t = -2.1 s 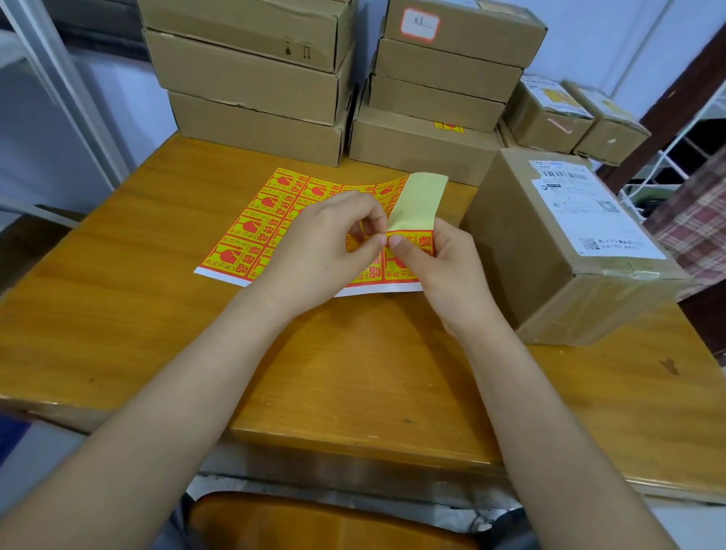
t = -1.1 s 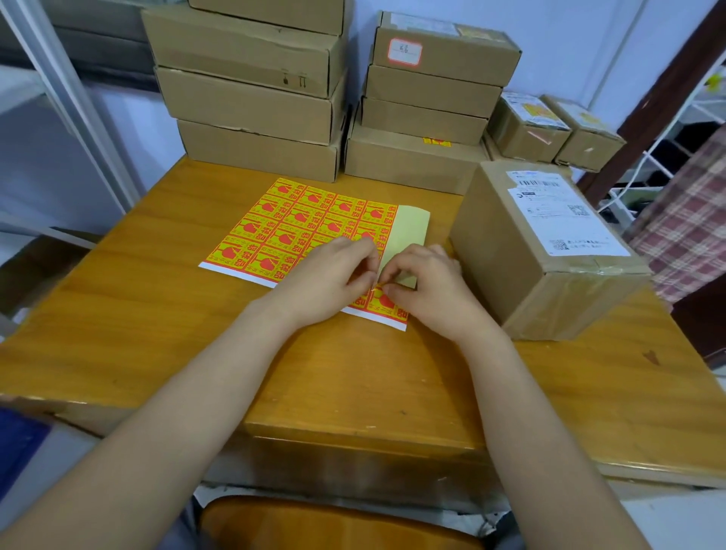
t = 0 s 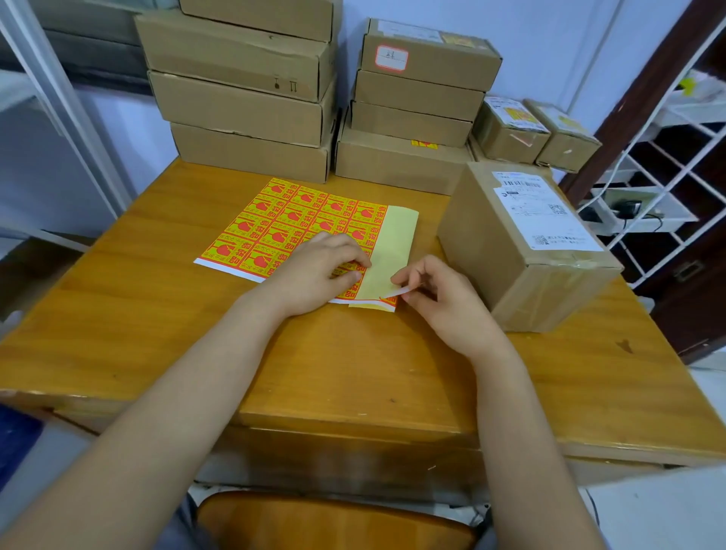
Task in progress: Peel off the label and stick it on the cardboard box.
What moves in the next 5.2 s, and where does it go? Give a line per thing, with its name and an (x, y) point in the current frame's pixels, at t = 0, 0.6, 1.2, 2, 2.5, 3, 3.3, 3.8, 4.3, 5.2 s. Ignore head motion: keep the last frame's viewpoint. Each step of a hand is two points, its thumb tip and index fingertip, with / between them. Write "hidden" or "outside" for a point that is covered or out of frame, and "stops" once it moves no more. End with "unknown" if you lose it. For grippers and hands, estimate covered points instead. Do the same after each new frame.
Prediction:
sheet of yellow and red fragile stickers: (315, 240) (305, 240) stops
yellow and red fragile sticker: (386, 298) (397, 285) (499, 291) outside (593, 257) (572, 249) (562, 256) (548, 261) (550, 267) (548, 270)
tall cardboard box with white shipping label: (524, 245) (524, 245) (524, 245) (556, 314) (549, 315) stops
left hand: (362, 270)/(373, 259) (354, 266)/(362, 255) (451, 206)/(462, 200) (605, 325)/(601, 268) (583, 214)/(541, 249) (554, 225)/(537, 253) (541, 225)/(538, 260) (525, 238)/(520, 265) (531, 242)/(520, 261) (537, 241)/(515, 245)
right hand: (404, 292)/(412, 290) (410, 284)/(410, 273) (514, 268)/(486, 244) (710, 225)/(686, 214) (588, 232)/(590, 187) (595, 218)/(596, 192) (589, 231)/(588, 213) (568, 241)/(570, 220) (563, 252)/(560, 233) (558, 254)/(562, 229)

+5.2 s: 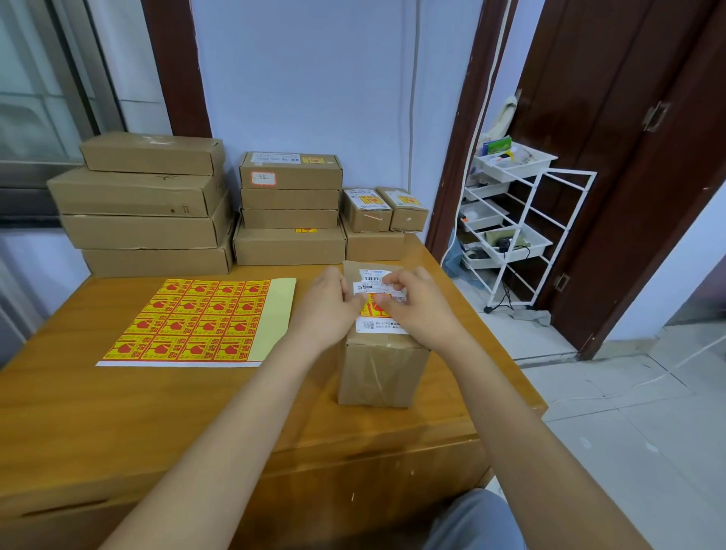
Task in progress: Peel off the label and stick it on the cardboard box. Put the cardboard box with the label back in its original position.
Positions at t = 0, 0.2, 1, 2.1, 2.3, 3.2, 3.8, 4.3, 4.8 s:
yellow and red fragile sticker: (375, 305) (373, 307) (370, 304) (354, 243) (351, 240) stops
tall cardboard box with white shipping label: (382, 337) (382, 337) (374, 339) (355, 268) (357, 265) stops
flat cardboard box with torn white label marks: (153, 153) (153, 153) (153, 153) (153, 153) (153, 153) (153, 150) (157, 160) (179, 188) (247, 304)
left hand: (360, 288)/(345, 293) (366, 306)/(351, 293) (354, 299)/(353, 285) (356, 277)/(346, 233) (340, 254)/(344, 231) (93, 136)/(72, 138) (70, 134)/(81, 163) (102, 194)/(96, 188) (168, 313)/(168, 305)
right hand: (375, 293)/(380, 276) (377, 301)/(380, 279) (359, 350)/(365, 291) (347, 270)/(356, 233) (340, 241)/(347, 233) (205, 147)/(214, 143) (204, 146)/(203, 166) (232, 179)/(249, 170) (303, 294)/(316, 273)

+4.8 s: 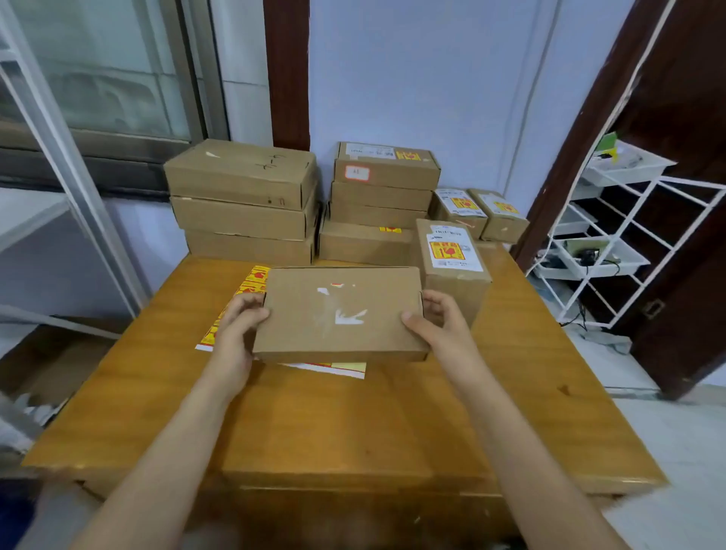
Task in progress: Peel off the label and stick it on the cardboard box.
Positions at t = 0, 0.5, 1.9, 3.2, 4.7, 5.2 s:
sheet of yellow and red fragile stickers: (289, 321) (289, 321) (255, 378) (250, 396) stops
flat cardboard box with torn white label marks: (341, 313) (390, 384) (462, 375) stops
left hand: (268, 314)/(268, 304) (326, 348)/(324, 337) (325, 371)/(288, 345) (313, 373)/(308, 325) (321, 350)/(321, 339) (317, 346)/(316, 335)
right hand: (402, 313)/(416, 290) (449, 352)/(452, 349) (453, 347)/(452, 323) (312, 364)/(327, 328) (318, 356)/(319, 320) (318, 345)/(321, 342)

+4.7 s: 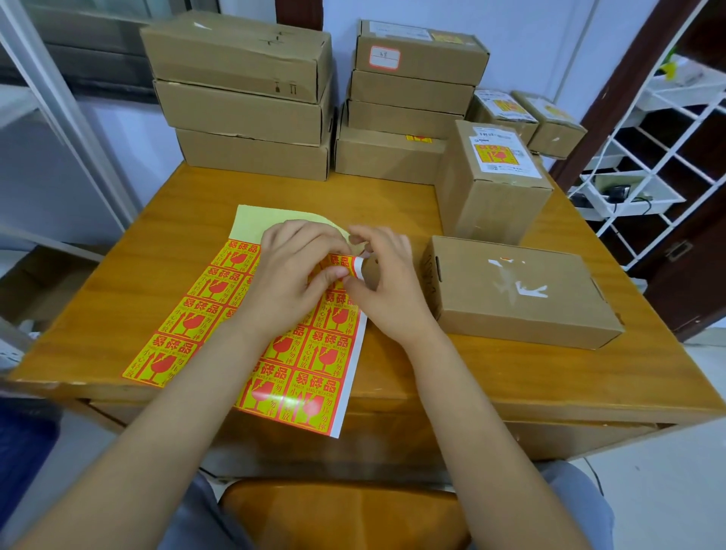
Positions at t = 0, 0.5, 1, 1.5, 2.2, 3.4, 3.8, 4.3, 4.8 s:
left hand: (349, 262)/(348, 251) (345, 257)/(342, 245) (342, 256)/(344, 246) (341, 257)/(343, 250) (339, 259)/(339, 257) (318, 258)/(325, 255) (319, 260)/(331, 247) (321, 262)/(328, 254) (319, 263)/(325, 261)
right hand: (344, 271)/(345, 229) (346, 257)/(348, 254) (346, 255)/(347, 256) (344, 258)/(345, 257) (358, 250)/(358, 249) (345, 277)/(349, 273) (356, 266)/(360, 272) stops

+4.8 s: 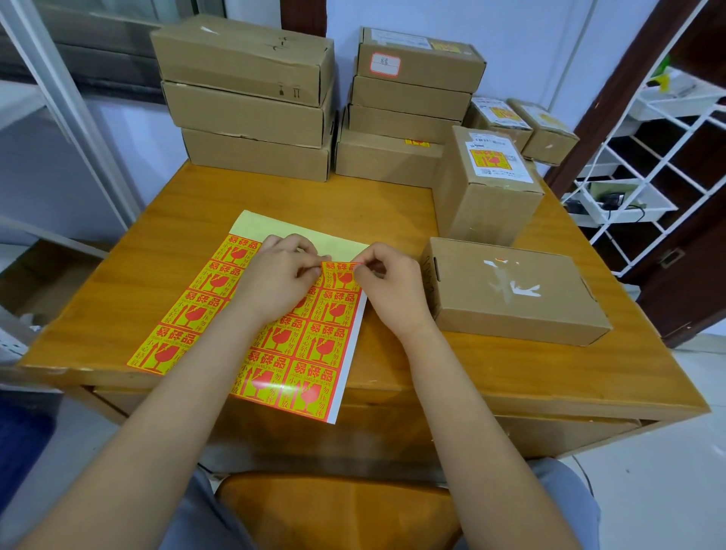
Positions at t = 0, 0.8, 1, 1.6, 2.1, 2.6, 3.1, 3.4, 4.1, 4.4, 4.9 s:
sheet of yellow and red fragile stickers: (263, 310) (261, 309) (261, 309) (260, 307) (261, 294) stops
flat cardboard box with torn white label marks: (514, 289) (514, 289) (514, 289) (514, 289) (514, 289) (519, 295) (517, 297) (515, 293) (486, 293) stops
yellow and red fragile sticker: (340, 276) (344, 273) (353, 262) (351, 245) (541, 262) (514, 273) (513, 273) (536, 257) (530, 281) stops
left hand: (318, 260)/(324, 259) (337, 286)/(330, 248) (337, 285)/(333, 245) (337, 285)/(324, 245) (484, 230)/(484, 215) (493, 258)/(487, 246) (502, 261)/(487, 247) (510, 268)/(491, 246) (483, 287)/(484, 253) (514, 279)/(515, 250) (514, 280)/(518, 255)
right hand: (356, 262)/(354, 271) (354, 258)/(361, 265) (365, 249)/(368, 257) (370, 246)/(367, 244) (561, 250)/(564, 262) (532, 256)/(522, 261) (529, 256)/(523, 261) (553, 243)/(544, 255) (537, 265)/(541, 279) (534, 265)/(532, 273) (535, 267)/(538, 274)

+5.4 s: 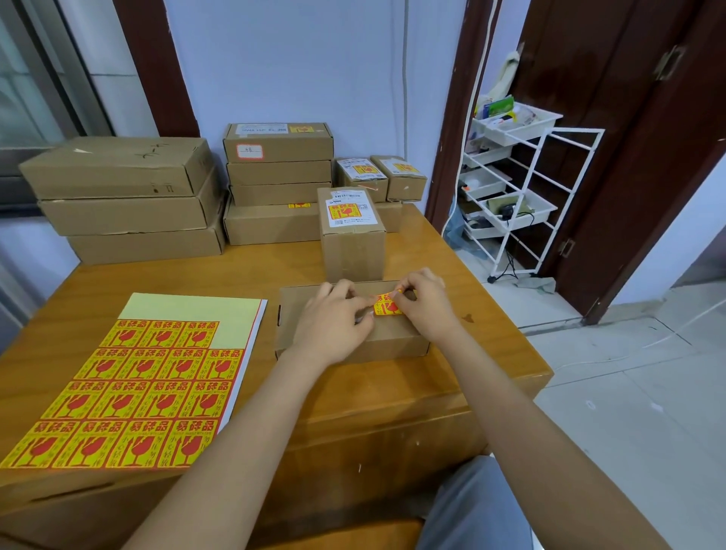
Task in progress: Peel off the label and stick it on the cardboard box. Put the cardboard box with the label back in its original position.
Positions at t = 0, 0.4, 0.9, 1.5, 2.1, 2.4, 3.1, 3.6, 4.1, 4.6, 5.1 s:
flat cardboard box with torn white label marks: (353, 321) (353, 321) (353, 321) (353, 322) (353, 322) (360, 313) (370, 302) (379, 302) stops
yellow and red fragile sticker: (387, 304) (388, 306) (389, 306) (389, 305) (393, 301) (396, 299) (406, 288) stops
wide cardboard box marked 4-4: (117, 168) (117, 168) (117, 168) (117, 168) (117, 168) (117, 168) (117, 168) (117, 168) (117, 168) (116, 161) (118, 143)
left hand: (372, 304)/(377, 292) (390, 298)/(375, 303) (375, 309)/(376, 292) (370, 299)/(381, 286) (321, 320)/(315, 298) (327, 328)/(319, 299) (315, 297)/(305, 292) (185, 247)/(179, 249) (67, 184)/(64, 195) (45, 153)/(32, 165) (41, 153)/(12, 150)
right hand: (392, 294)/(391, 293) (384, 288)/(402, 267) (405, 308)/(399, 277) (403, 306)/(393, 284) (329, 333)/(336, 303) (334, 334)/(336, 303) (333, 305)/(340, 286) (270, 231)/(261, 235) (205, 183)/(199, 198) (174, 156)/(178, 170) (200, 155)/(206, 161)

